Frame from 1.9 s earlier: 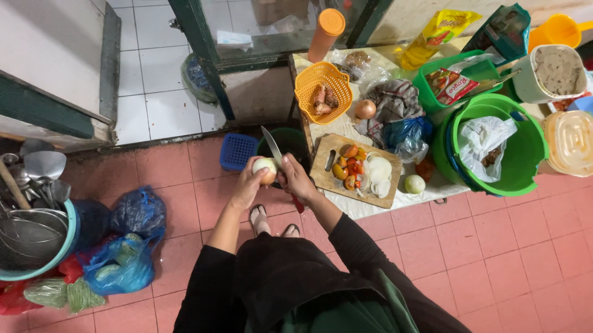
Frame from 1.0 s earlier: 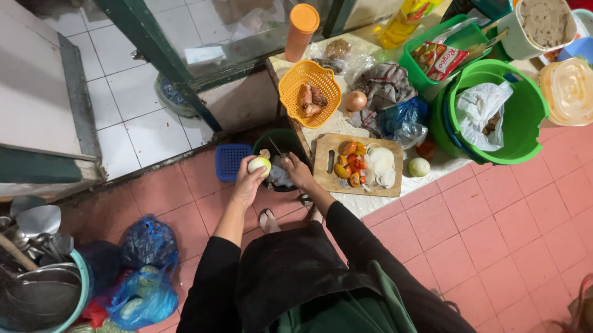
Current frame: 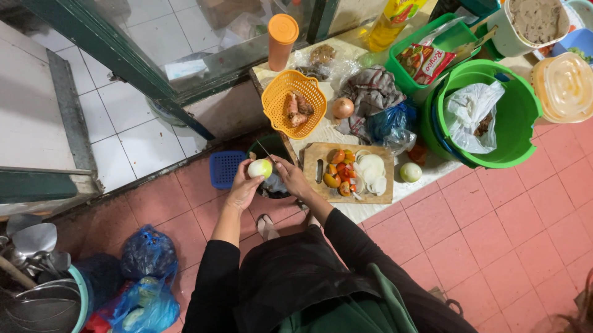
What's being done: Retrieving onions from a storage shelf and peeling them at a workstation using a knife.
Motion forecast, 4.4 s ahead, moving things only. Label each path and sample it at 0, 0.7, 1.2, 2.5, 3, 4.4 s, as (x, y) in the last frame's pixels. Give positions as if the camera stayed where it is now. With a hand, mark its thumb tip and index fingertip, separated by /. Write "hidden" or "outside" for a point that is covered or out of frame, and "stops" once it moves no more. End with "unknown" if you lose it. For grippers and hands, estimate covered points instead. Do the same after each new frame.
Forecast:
peeled greenish onion: (260, 169) (257, 174) (259, 174) (250, 175) (237, 183) hidden
round onion: (343, 108) (343, 108) (343, 108) (343, 108) (343, 108) (360, 99)
red-handled knife: (272, 160) (290, 160) (287, 160) (281, 163) (281, 156) (401, 136)
left hand: (262, 177)/(254, 160) (256, 176)/(256, 163) (252, 171)/(262, 163) (250, 183)/(245, 162) (238, 189)/(231, 171) (356, 112)/(355, 91)
right hand: (277, 164)/(272, 156) (295, 165)/(290, 154) (290, 165)/(286, 157) (282, 164)/(282, 162) (285, 163)/(286, 160) (399, 151)/(404, 127)

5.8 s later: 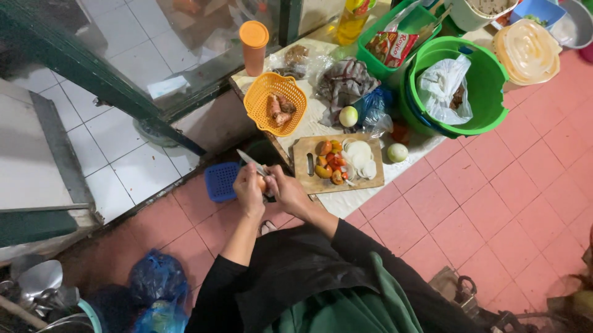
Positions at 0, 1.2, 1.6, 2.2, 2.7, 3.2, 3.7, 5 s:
round onion: (259, 183) (255, 174) (260, 177) (251, 175) (253, 175) (257, 179) (256, 187) (250, 176)
red-handled knife: (263, 172) (268, 175) (275, 167) (276, 167) (265, 178) (268, 166) (284, 157) (261, 180)
left hand: (251, 165)/(260, 168) (262, 173)/(251, 164) (260, 179)/(250, 168) (245, 174)/(245, 165) (255, 173)/(252, 166) (255, 179)/(253, 172) (251, 186)/(253, 174) (257, 182)/(249, 165)
right hand: (268, 179)/(269, 169) (272, 179)/(270, 165) (276, 166)/(272, 170) (278, 170)/(278, 163) (270, 181)/(267, 166) (269, 166)/(268, 172) (287, 154)/(288, 153) (266, 183)/(262, 165)

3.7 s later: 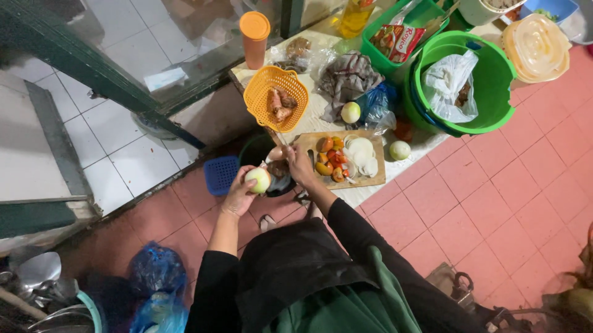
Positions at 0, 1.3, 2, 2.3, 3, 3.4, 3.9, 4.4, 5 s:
round onion: (258, 180) (252, 170) (251, 170) (249, 169) (253, 175) (240, 172) (250, 172) (246, 171) (254, 170)
red-handled knife: (286, 151) (263, 173) (281, 153) (262, 174) (268, 160) (270, 161) (263, 170) (270, 159) (267, 162)
left hand: (253, 179)/(254, 167) (258, 176)/(250, 158) (253, 180)/(247, 159) (257, 175)/(247, 158) (263, 184)/(251, 164) (243, 170)/(232, 164) (257, 170)/(241, 166) (238, 167)/(239, 162) (257, 170)/(247, 161)
right hand: (289, 147)/(290, 147) (268, 176)/(264, 158) (281, 154)/(277, 154) (265, 175)/(261, 158) (270, 160)/(265, 158) (272, 163)/(270, 157) (265, 171)/(264, 164) (274, 164)/(270, 158) (270, 165)/(264, 164)

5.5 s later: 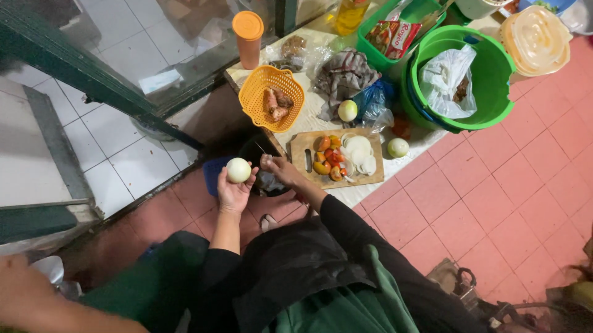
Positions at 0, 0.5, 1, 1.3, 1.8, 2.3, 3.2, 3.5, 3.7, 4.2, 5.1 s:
round onion: (238, 170) (236, 172) (264, 152) (321, 117) (348, 102) (345, 97) (340, 88) (348, 86) (348, 88) (339, 96) (271, 127)
peeled white onion: (397, 147) (397, 147) (397, 147) (397, 147) (396, 147) (393, 147) (356, 100) hidden hidden hidden (330, 105)
red-handled knife: (268, 158) (269, 156) (300, 148) (379, 94) (394, 62) (394, 62) (394, 62) (394, 62) (394, 62) (382, 63) (312, 122)
left hand: (222, 167)/(241, 161) (222, 169)/(238, 163) (251, 148)/(260, 141) (327, 117)/(317, 104) (355, 110)/(353, 88) (364, 112)/(356, 91) (341, 84)/(337, 86) (337, 78)/(356, 84) (337, 81)/(354, 85) (333, 94)/(336, 88) (250, 119)/(264, 113)
right hand: (267, 161)/(270, 161) (269, 163)/(275, 162) (298, 158)/(302, 151) (375, 108)/(383, 86) (403, 101)/(406, 90) (400, 143)/(411, 127) (364, 100)/(371, 80) (357, 92)/(368, 68) (360, 92)/(365, 73) (388, 75)/(388, 61) (311, 128)/(305, 109)

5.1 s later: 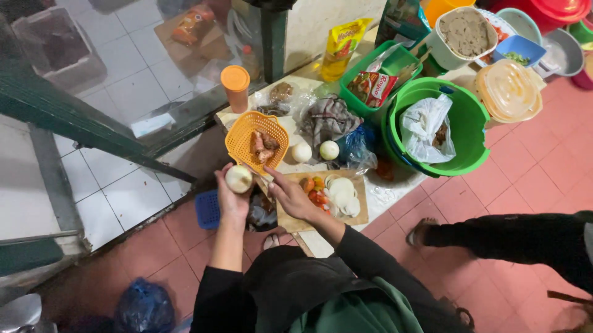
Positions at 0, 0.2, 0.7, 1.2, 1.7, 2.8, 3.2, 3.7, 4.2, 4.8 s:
round onion: (238, 179) (258, 169) (264, 170) (238, 180) (228, 186) (225, 198) (223, 196) (214, 194) (294, 167) (296, 164)
red-handled knife: (271, 180) (267, 186) (272, 183) (274, 180) (240, 182) (228, 190) (228, 196) (250, 193) (338, 162) (351, 127)
left hand: (217, 172)/(232, 165) (244, 163)/(255, 157) (257, 169)/(258, 163) (220, 178)/(228, 168) (222, 185)/(218, 177) (210, 185)/(226, 185) (207, 185)/(225, 188) (202, 188)/(213, 183) (305, 171)/(289, 155) (320, 163)/(312, 145)
right hand: (271, 185)/(267, 165) (270, 193)/(272, 167) (274, 192)/(277, 175) (276, 186)/(269, 185) (244, 190)/(241, 177) (233, 196)/(227, 182) (234, 201)/(228, 181) (249, 207)/(247, 197) (339, 170)/(347, 149) (359, 134)/(357, 127)

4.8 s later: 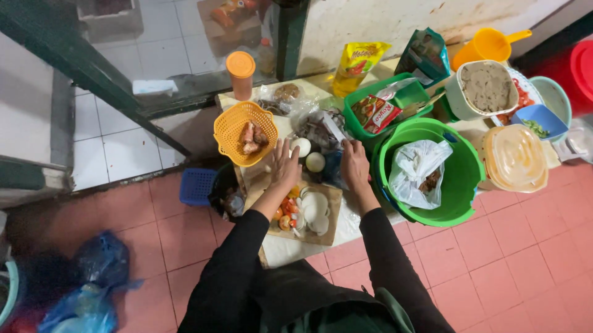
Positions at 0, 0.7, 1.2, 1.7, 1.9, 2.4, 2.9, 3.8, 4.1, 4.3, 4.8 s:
green basin with white plastic bag: (429, 172) (429, 172) (429, 172) (422, 169) (424, 171) (444, 172) (547, 180) (462, 228) (426, 197) (459, 208) hidden
blue plastic basin: (385, 190) (385, 190) (385, 190) (385, 190) (385, 190) (396, 208) (414, 183) (362, 172) (381, 172) (405, 176) (452, 183)
green plastic basin: (375, 180) hidden hidden hidden hidden hidden (376, 159) (317, 160) (327, 166) (347, 170) (385, 178)
left hand: (301, 166)/(298, 146) (269, 238)/(260, 222) (302, 238)/(302, 221) (333, 231)/(338, 213) (346, 224)/(350, 206) (390, 198)/(377, 184) (379, 190)/(362, 178) (339, 216)/(331, 204) (351, 220)/(344, 208) (368, 219)/(364, 211) (392, 221)/(390, 219)
right hand: (345, 149)/(345, 141) (332, 152)/(332, 148) (387, 171)/(394, 160) (457, 213)/(458, 214) (462, 213)/(462, 212) (507, 215)/(505, 214) outside (510, 270)/(511, 269) (460, 230)/(459, 229) (490, 211)/(494, 207) (528, 215)/(534, 209)

